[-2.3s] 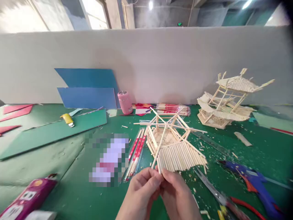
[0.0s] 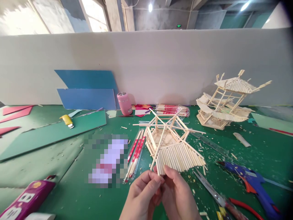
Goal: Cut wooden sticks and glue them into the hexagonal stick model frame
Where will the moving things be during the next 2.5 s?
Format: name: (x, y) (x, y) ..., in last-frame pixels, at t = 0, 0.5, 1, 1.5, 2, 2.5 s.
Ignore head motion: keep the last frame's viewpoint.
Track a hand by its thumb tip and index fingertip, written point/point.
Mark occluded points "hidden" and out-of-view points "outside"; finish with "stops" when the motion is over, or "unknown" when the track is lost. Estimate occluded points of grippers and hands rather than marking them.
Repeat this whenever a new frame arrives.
short wooden stick: (158, 169) (159, 168) (158, 168) (186, 212) outside (188, 216)
left hand: (160, 177)/(160, 187) (161, 176)/(160, 185) (162, 176)/(161, 186) outside outside (189, 216)/outside
right hand: (166, 166)/(157, 175) (165, 166)/(163, 182) (166, 167)/(164, 179) outside/(246, 205) outside outside

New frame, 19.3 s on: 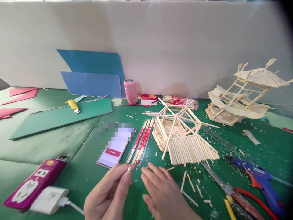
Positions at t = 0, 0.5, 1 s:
short wooden stick: (130, 170) (136, 165) (151, 167)
left hand: (129, 176)/(127, 167) (137, 170)/(137, 165) (153, 168)/(156, 169)
right hand: (144, 195)/(141, 176) (159, 173)/(153, 167) (171, 176)/(166, 174)

